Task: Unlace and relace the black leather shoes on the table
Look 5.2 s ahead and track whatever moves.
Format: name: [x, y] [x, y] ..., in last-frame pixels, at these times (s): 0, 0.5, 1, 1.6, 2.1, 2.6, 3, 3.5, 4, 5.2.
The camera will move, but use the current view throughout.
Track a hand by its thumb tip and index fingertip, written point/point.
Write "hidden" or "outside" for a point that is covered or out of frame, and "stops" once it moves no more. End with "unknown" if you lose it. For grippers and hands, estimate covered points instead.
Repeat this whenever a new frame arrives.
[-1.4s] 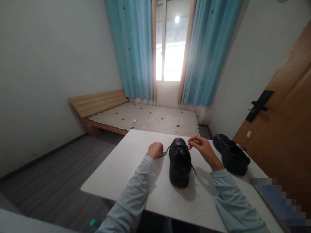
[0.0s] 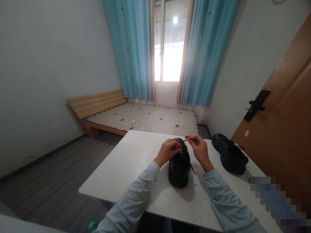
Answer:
black shoelace: [184, 143] [191, 140] [192, 151] [190, 154] [189, 153] [188, 154] stops
left hand: [181, 149]/[180, 147] [183, 151]/[186, 148] [183, 153]/[186, 151] [183, 153]/[186, 152] [183, 153]/[187, 150] [182, 149]/[182, 149] stops
right hand: [187, 139]/[190, 140] [212, 132]/[215, 135] [198, 139]/[198, 138] [189, 148]/[189, 150] [188, 149]/[188, 151] [189, 150]/[187, 150] [187, 150]/[188, 148] [189, 150]/[189, 151] [189, 150]/[188, 151] [188, 150]/[187, 150]

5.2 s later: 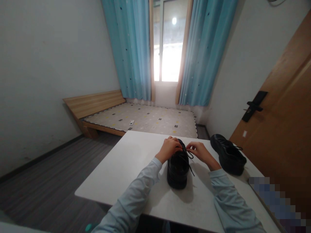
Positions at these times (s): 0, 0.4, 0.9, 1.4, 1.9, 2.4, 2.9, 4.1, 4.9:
black shoelace: [186, 153] [185, 154] [184, 152] [181, 149] [180, 149] [180, 147] [180, 148] [176, 151] [176, 152]
left hand: [182, 150]/[182, 149] [182, 152]/[181, 150] [180, 146]/[178, 145] [176, 138]/[176, 140] [176, 138]/[174, 139] [173, 142]/[177, 143] [171, 140]/[171, 141] [163, 147]/[168, 142] [174, 152]/[174, 148]
right hand: [187, 150]/[186, 150] [186, 152]/[186, 152] [185, 149]/[183, 144] [183, 156]/[180, 144] [186, 152]/[182, 140] [186, 145]/[185, 141] [187, 150]/[188, 149] [181, 150]/[179, 152] [180, 150]/[177, 151]

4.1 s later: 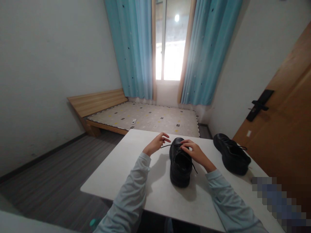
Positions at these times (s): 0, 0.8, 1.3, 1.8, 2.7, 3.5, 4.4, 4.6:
black shoelace: [177, 148] [177, 149] [177, 149] [177, 149] [177, 150] [178, 149] [184, 144] [185, 142]
left hand: [164, 144]/[169, 139] [175, 149]/[175, 146] [175, 150]/[173, 145] [175, 149]/[174, 146] [176, 149]/[174, 145] [176, 149]/[175, 148] [180, 157]/[179, 139] [180, 156]/[179, 140]
right hand: [181, 147]/[180, 149] [181, 147]/[178, 148] [181, 148]/[177, 148] [180, 148]/[177, 147] [180, 149]/[177, 149] [180, 151]/[177, 152] [190, 135]/[189, 139] [197, 131]/[196, 135]

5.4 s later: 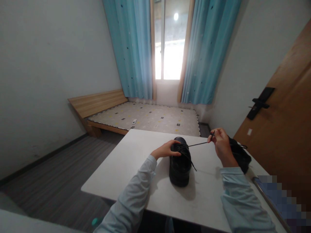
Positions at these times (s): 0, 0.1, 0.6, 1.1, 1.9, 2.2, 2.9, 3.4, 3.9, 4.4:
black shoelace: [191, 146] [190, 146] [187, 148] [187, 148] [186, 148] [186, 149] [185, 150] [185, 153] [181, 150] [180, 149]
right hand: [214, 129]/[212, 133] [208, 131]/[207, 136] [190, 145]/[192, 148] [187, 148]/[188, 145] [185, 150]/[186, 143] [186, 156]/[183, 140] [186, 157]/[182, 141] [186, 156]/[182, 141] [185, 143]/[184, 144] [182, 143]/[183, 144]

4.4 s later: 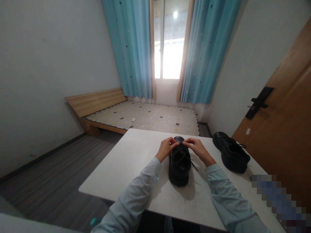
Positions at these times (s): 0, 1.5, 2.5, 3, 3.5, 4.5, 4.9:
right hand: [183, 142]/[183, 144] [185, 143]/[188, 147] [186, 145]/[187, 145] [185, 145]/[184, 147] [188, 145]/[186, 146] stops

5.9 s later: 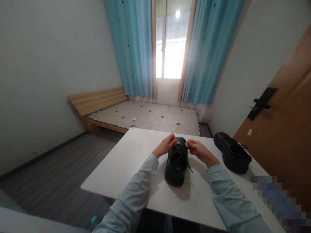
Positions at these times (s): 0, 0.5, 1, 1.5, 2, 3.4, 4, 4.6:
left hand: [177, 140]/[175, 143] [177, 144]/[174, 146] [181, 149]/[179, 147] [181, 149]/[178, 149] [178, 146]/[175, 147] [182, 142]/[177, 144] [180, 143]/[175, 145] [178, 148]/[173, 148]
right hand: [186, 141]/[188, 146] [185, 143]/[188, 148] [182, 146]/[185, 148] [182, 148]/[185, 151] [187, 147]/[190, 150] [186, 145]/[187, 147] [186, 147]/[191, 150] [184, 151]/[192, 153]

